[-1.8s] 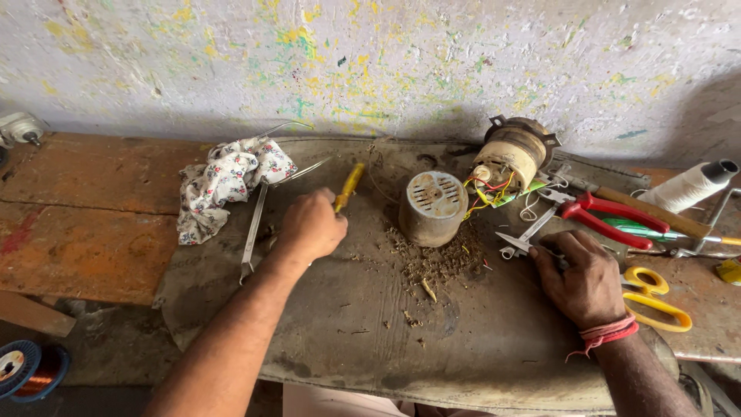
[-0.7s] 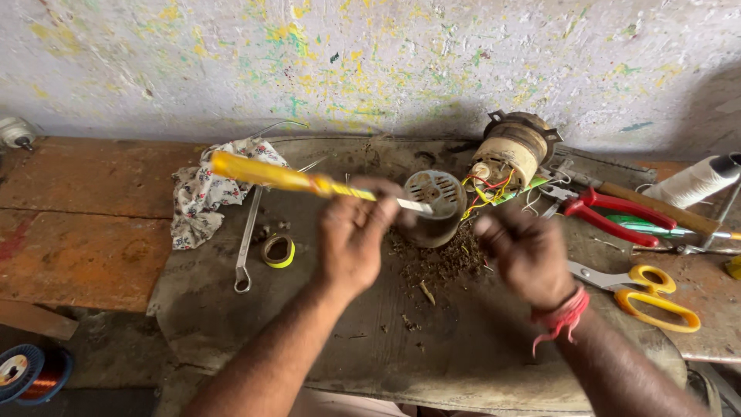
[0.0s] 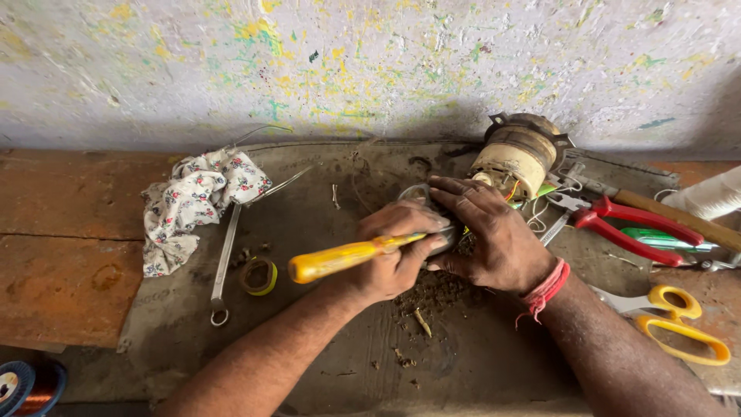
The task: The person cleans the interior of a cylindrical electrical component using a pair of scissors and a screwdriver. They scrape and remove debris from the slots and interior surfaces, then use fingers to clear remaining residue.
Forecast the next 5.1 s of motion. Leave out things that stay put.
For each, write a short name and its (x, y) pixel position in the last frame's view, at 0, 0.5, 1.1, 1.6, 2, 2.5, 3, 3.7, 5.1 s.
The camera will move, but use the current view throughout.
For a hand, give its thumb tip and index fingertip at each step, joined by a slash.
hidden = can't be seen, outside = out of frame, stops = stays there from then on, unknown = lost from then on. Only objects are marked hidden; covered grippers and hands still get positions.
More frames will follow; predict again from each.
yellow-handled screwdriver: (380, 246) (348, 245) (372, 241) (368, 242) (364, 244) (367, 247) (360, 239) (357, 238) (369, 216)
left hand: (439, 235)/(437, 226) (416, 243)/(410, 236) (419, 224)/(413, 218) (423, 224)/(415, 218) (427, 223)/(415, 224) (423, 228)/(410, 225) (422, 223)/(411, 221) (421, 220)/(408, 219) (420, 203)/(411, 204)

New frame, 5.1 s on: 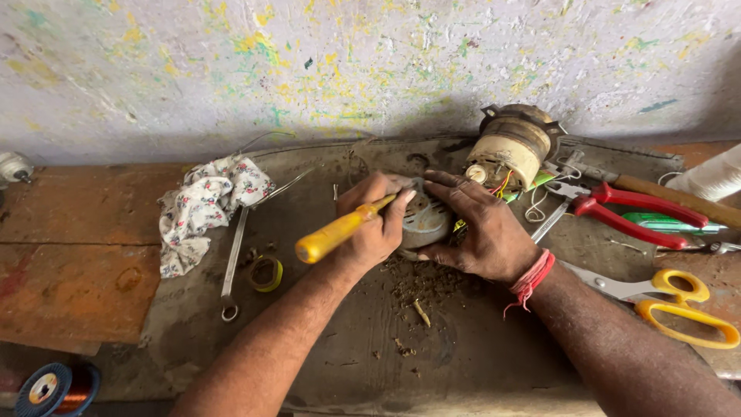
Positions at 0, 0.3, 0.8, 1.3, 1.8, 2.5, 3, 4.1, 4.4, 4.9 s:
yellow-handled screwdriver: (362, 213) (371, 222) (365, 231) (377, 248) (387, 253) (382, 237) (354, 242) (336, 222) (332, 224) (292, 171)
left hand: (410, 199)/(402, 200) (408, 203)/(398, 200) (407, 201)/(400, 195) (412, 206)/(407, 202) (414, 209)/(408, 210) (411, 213)/(405, 202) (403, 207)/(399, 193) (388, 203)/(385, 196) (389, 201)/(384, 196) (327, 212)/(319, 213)

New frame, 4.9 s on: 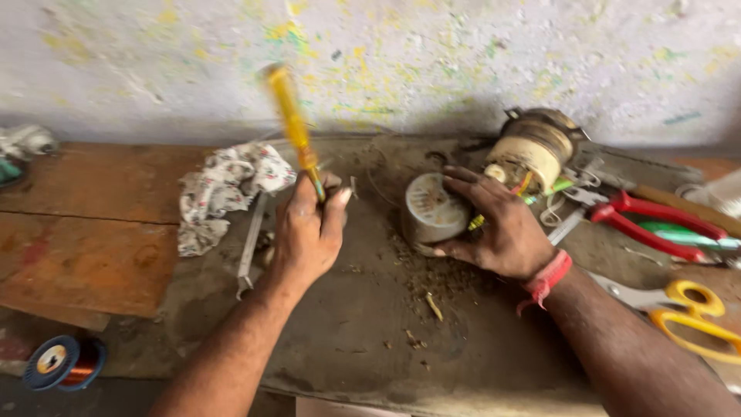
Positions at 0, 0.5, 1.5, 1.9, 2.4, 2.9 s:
yellow-handled screwdriver: (306, 156) (327, 210) stops
yellow-handled scissors: (646, 300) (646, 300) (672, 288) (557, 230) (547, 244) (552, 225)
left hand: (339, 199)/(331, 199) (312, 229)/(289, 200) (444, 264)/(407, 151) (439, 253)/(395, 145) stops
right hand: (439, 253)/(449, 179) (380, 285)/(385, 209) (563, 233)/(548, 213) (477, 219)/(468, 181) (460, 232)/(444, 199) (472, 216)/(456, 190)

